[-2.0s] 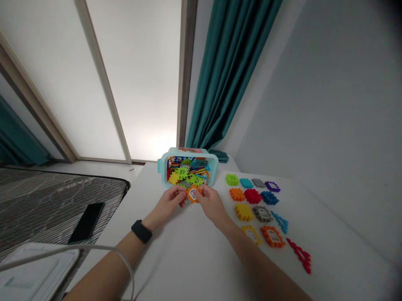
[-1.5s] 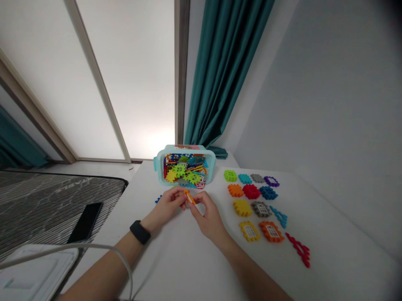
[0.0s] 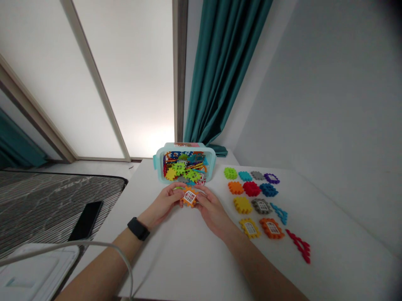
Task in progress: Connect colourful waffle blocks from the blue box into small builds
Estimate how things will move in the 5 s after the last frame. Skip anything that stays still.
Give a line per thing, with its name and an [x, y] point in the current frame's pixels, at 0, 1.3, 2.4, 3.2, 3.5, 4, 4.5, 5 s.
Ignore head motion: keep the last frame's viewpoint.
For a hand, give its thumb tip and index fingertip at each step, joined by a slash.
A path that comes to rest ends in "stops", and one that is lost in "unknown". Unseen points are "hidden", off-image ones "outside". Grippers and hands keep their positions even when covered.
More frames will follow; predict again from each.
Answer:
orange waffle frame block: [190, 198] [193, 197] [190, 193] [185, 188] [185, 187] [188, 190] [194, 195] [194, 196]
white window insert: [190, 196] [191, 199] [190, 232] [189, 227] [186, 217] [197, 194] stops
left hand: [186, 192]/[187, 188] [191, 198]/[192, 192] [188, 193]/[188, 193] [183, 192]/[181, 183] [183, 192]/[181, 182] [186, 192]/[183, 185] [193, 197]/[189, 192] [193, 196]/[192, 192]
right hand: [197, 195]/[195, 188] [194, 201]/[190, 195] [196, 195]/[199, 196] [191, 235]/[189, 226] [188, 220]/[188, 222] [196, 196]/[197, 202] stops

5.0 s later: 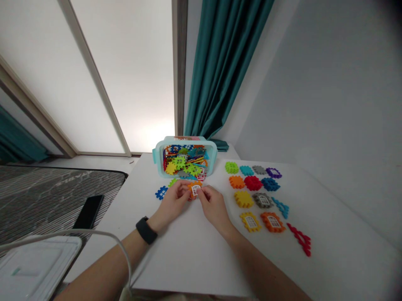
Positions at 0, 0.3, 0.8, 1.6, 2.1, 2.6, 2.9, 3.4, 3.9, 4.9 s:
left hand: [193, 191]/[192, 187] [196, 199]/[196, 185] [193, 197]/[194, 183] [193, 196]/[195, 181] [195, 198]/[195, 180] [196, 197]/[195, 182] [193, 189]/[194, 192] [192, 191]/[193, 195] [193, 194]/[195, 194] [197, 192]/[201, 187]
right hand: [197, 189]/[196, 198] [198, 189]/[196, 197] [197, 189]/[196, 200] [197, 190]/[197, 196] [198, 189]/[197, 195] [198, 190]/[198, 196] [197, 192]/[199, 199] [195, 194]/[197, 201] [195, 193]/[198, 199] [198, 188]/[203, 189]

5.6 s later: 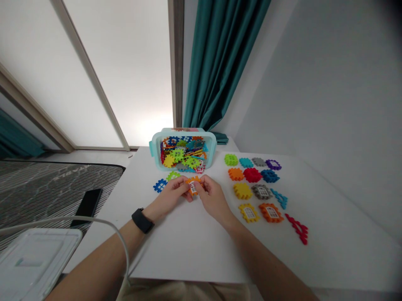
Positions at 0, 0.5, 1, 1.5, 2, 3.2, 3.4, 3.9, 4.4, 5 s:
orange waffle frame block: [193, 186] [193, 184] [193, 180] [194, 184] [197, 184] [178, 172] [178, 173] [182, 173] stops
white window insert: [193, 187] [193, 185] [194, 184] [194, 183] [188, 200] [188, 253] stops
white window insert: hidden hidden hidden hidden hidden [192, 188] [191, 190] [200, 178] [194, 186] [198, 180]
left hand: [194, 185]/[192, 189] [191, 184]/[191, 188] [192, 182]/[193, 183] [192, 182]/[193, 186] [194, 183]/[196, 187] [174, 172]/[174, 172] [176, 173]/[175, 172] [179, 175]/[178, 174] [178, 176]/[178, 174] [181, 178]/[181, 175]
right hand: [195, 183]/[200, 191] [193, 183]/[195, 187] [196, 180]/[199, 191] [197, 181]/[197, 189] [190, 187]/[198, 190] [189, 191]/[188, 186] [191, 189]/[193, 190] [200, 181]/[197, 181] [192, 191]/[191, 186] [196, 183]/[196, 181]

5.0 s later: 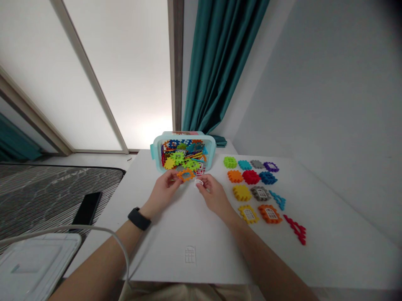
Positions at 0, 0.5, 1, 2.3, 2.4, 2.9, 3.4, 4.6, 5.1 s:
orange waffle frame block: [186, 176] [192, 179] [194, 177] [192, 182] [192, 182] [193, 185] [194, 185] [192, 182] [190, 185]
white window insert: [199, 182] [197, 183] [196, 180] [193, 186] [193, 186] [195, 186] [194, 186] [192, 183] [190, 185]
left hand: [183, 180]/[182, 177] [188, 184]/[189, 182] [194, 184]/[189, 183] [190, 184]/[192, 187] [190, 184]/[192, 187] [191, 185]/[194, 189] [191, 184]/[192, 189] [186, 181]/[188, 180] [187, 182]/[186, 178]
right hand: [197, 185]/[197, 183] [199, 185]/[198, 186] [198, 186]/[194, 183] [194, 185]/[189, 187] [195, 185]/[190, 188] [198, 184]/[197, 182] [195, 184]/[198, 176] [195, 187]/[194, 183] [192, 195]/[190, 177]

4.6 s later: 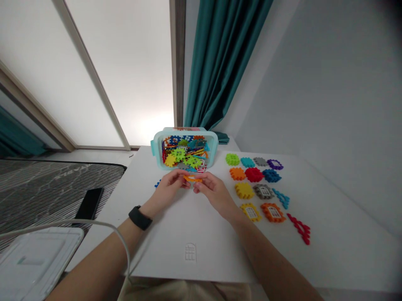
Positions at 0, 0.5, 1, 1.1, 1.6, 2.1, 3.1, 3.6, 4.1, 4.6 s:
orange waffle frame block: [193, 179] [191, 183] [188, 183] [189, 183] [193, 177] [195, 177] [195, 180] [258, 205] [279, 212] [277, 211]
white window insert: [193, 180] [191, 183] [188, 183] [189, 183] [192, 180] [195, 177] [195, 180] [257, 204] [279, 212] [276, 211]
left hand: [187, 178]/[189, 177] [187, 180]/[187, 175] [186, 177]/[184, 176] [186, 177]/[184, 176] [185, 177]/[189, 172] [190, 185]/[192, 168] [192, 189]/[193, 171] [250, 212]/[252, 201] [273, 216]/[272, 211] [269, 215]/[268, 211]
right hand: [196, 184]/[195, 181] [193, 192]/[191, 174] [192, 194]/[189, 174] [192, 193]/[187, 177] [198, 182]/[193, 180] [201, 177]/[199, 172] [200, 187]/[194, 177] [261, 212]/[256, 197] [286, 220]/[279, 207] [283, 221]/[275, 210]

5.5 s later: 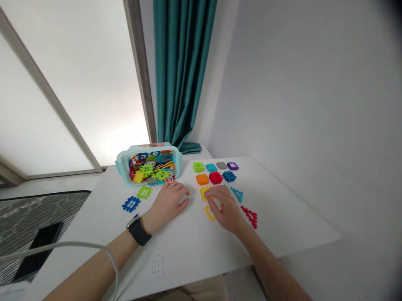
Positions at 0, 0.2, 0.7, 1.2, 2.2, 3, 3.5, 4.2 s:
blue waffle block: [131, 204] [131, 204] [131, 204] [133, 204] [152, 196] [168, 194] [161, 189] [157, 190]
left hand: [187, 200]/[188, 198] [165, 197]/[166, 197] [122, 193]/[126, 193] [131, 213]/[132, 199] [150, 204]/[153, 191] [160, 192]/[160, 195] [156, 190]/[157, 190] [155, 191]/[153, 187]
right hand: [210, 200]/[205, 201] [183, 199]/[178, 199] [158, 201]/[152, 201] [159, 204]/[152, 202] [161, 200]/[155, 193] [167, 192]/[165, 184] [162, 198]/[160, 182] [167, 195]/[160, 185]

